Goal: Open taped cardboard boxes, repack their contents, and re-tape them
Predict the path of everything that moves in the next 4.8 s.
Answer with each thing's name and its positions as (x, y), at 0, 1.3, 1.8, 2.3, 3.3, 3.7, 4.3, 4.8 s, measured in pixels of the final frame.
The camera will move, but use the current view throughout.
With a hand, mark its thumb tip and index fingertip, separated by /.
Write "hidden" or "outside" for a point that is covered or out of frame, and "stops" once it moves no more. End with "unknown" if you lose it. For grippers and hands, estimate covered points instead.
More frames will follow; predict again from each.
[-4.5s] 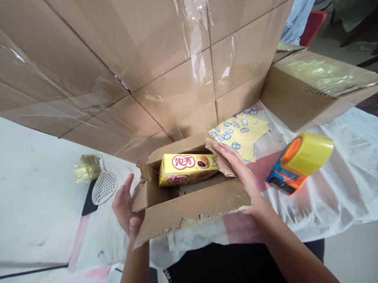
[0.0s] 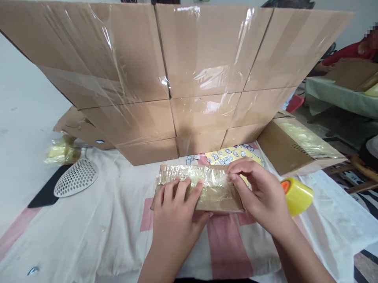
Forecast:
small cardboard box: (201, 189) hidden hidden (179, 184) (197, 184) (204, 186) (196, 178) (185, 186)
strip of used yellowish tape: (198, 174) hidden hidden hidden hidden hidden (211, 156) (203, 154)
right hand: (234, 176)/(232, 177) (43, 150)/(53, 149) (58, 154)/(71, 143) (45, 170)/(37, 169) (210, 160)/(206, 164) (209, 166)/(208, 166) (212, 176)/(210, 184) (192, 165)/(192, 178)

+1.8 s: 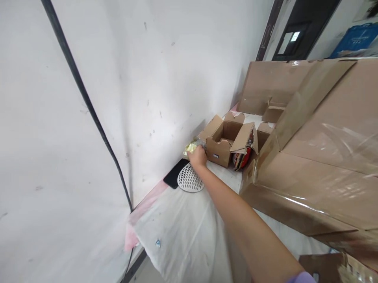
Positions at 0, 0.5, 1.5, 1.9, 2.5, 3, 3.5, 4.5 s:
right hand: (188, 152)/(196, 147) (206, 181)/(202, 176) unknown

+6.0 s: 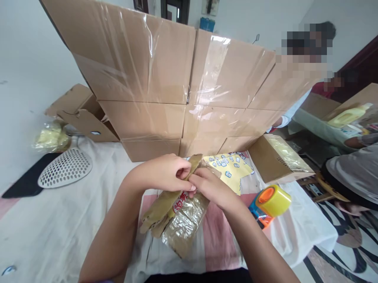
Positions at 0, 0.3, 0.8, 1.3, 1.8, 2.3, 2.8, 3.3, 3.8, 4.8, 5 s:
small cardboard box: (180, 211) (181, 214) (185, 218) (189, 235) (192, 242) (221, 230) (212, 244) (204, 245) (208, 249) (222, 241) (225, 249)
strip of used yellowish tape: hidden (167, 213) (168, 216) (170, 241) (176, 252) (212, 230) (201, 260) (195, 246) (206, 264) (222, 259) (218, 263)
left hand: (191, 186)/(178, 181) (187, 187)/(177, 188) (189, 183)/(174, 191) (192, 202)/(180, 210) (206, 225)/(181, 213) (209, 239)/(201, 262) (197, 257)/outside (210, 254)/(180, 265) (206, 247)/outside (220, 250)/(211, 278) (210, 242)/(200, 274)
right hand: (188, 178)/(189, 192) (194, 184)/(199, 197) (196, 187)/(203, 196) (197, 193)/(203, 209) (198, 211)/(208, 228) (215, 239)/(234, 261) (207, 257)/(225, 282) (201, 251)/(195, 263) (211, 258)/(219, 282) (228, 239)/(232, 263) (231, 233)/(241, 263)

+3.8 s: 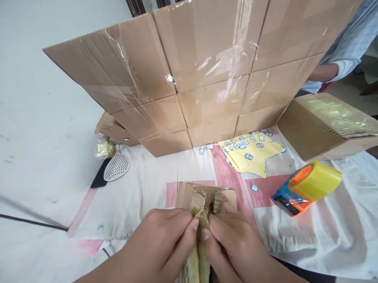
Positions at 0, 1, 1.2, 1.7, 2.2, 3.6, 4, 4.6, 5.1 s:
small cardboard box: (202, 224) (216, 219) (217, 225) (203, 218) (212, 212) (196, 230) (187, 240) (187, 238) (183, 227)
strip of used yellowish tape: (198, 236) (214, 234) (207, 236) (185, 221) (191, 208) (174, 212) (162, 229) (151, 216) (148, 201)
left hand: (196, 222)/(182, 247) (210, 225)/(199, 247) (201, 218)/(187, 241) (175, 204)/(165, 233) (177, 188)/(166, 214) (167, 196)/(162, 217) (143, 221)/(151, 231) (126, 200)/(134, 217) (123, 189)/(130, 204)
right hand: (206, 232)/(212, 252) (221, 217)/(228, 239) (226, 212)/(237, 240) (229, 204)/(246, 235) (246, 202)/(263, 236) (222, 226)/(205, 207) (213, 240)/(195, 219) (221, 229)/(201, 209) (218, 217)/(198, 201)

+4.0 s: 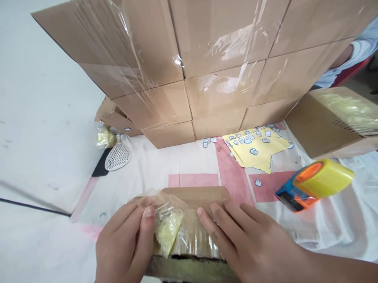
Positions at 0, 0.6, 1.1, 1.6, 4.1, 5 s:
small cardboard box: (194, 232) (193, 229) (191, 218) (191, 206) (224, 207) (214, 183)
strip of used yellowish tape: (167, 220) (156, 207) (152, 192) (152, 179) hidden (84, 186)
left hand: (148, 211)/(156, 221) (130, 190)/(139, 208) (127, 179)/(134, 194) (136, 164)/(138, 177) unknown
right hand: (221, 233)/(201, 212) (229, 223)/(208, 203) (225, 211)/(204, 194) (223, 200)/(205, 185) (229, 180)/(223, 181) (219, 199)/(215, 174)

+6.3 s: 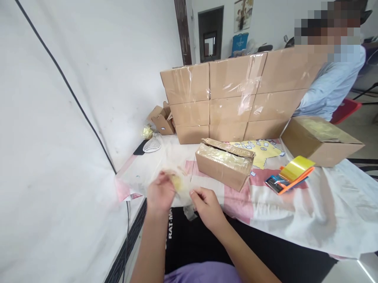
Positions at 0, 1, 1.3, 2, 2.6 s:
strip of used yellowish tape: (179, 186) (188, 191) (174, 186) (196, 201) (204, 202)
left hand: (163, 175)/(159, 171) (188, 192)/(189, 191) (172, 185)/(168, 183) (181, 195)/(176, 180) (200, 203)/(201, 200)
right hand: (190, 191)/(198, 204) (188, 195)/(185, 180) (199, 189)/(194, 191) (201, 191)/(199, 198) (206, 186)/(206, 198)

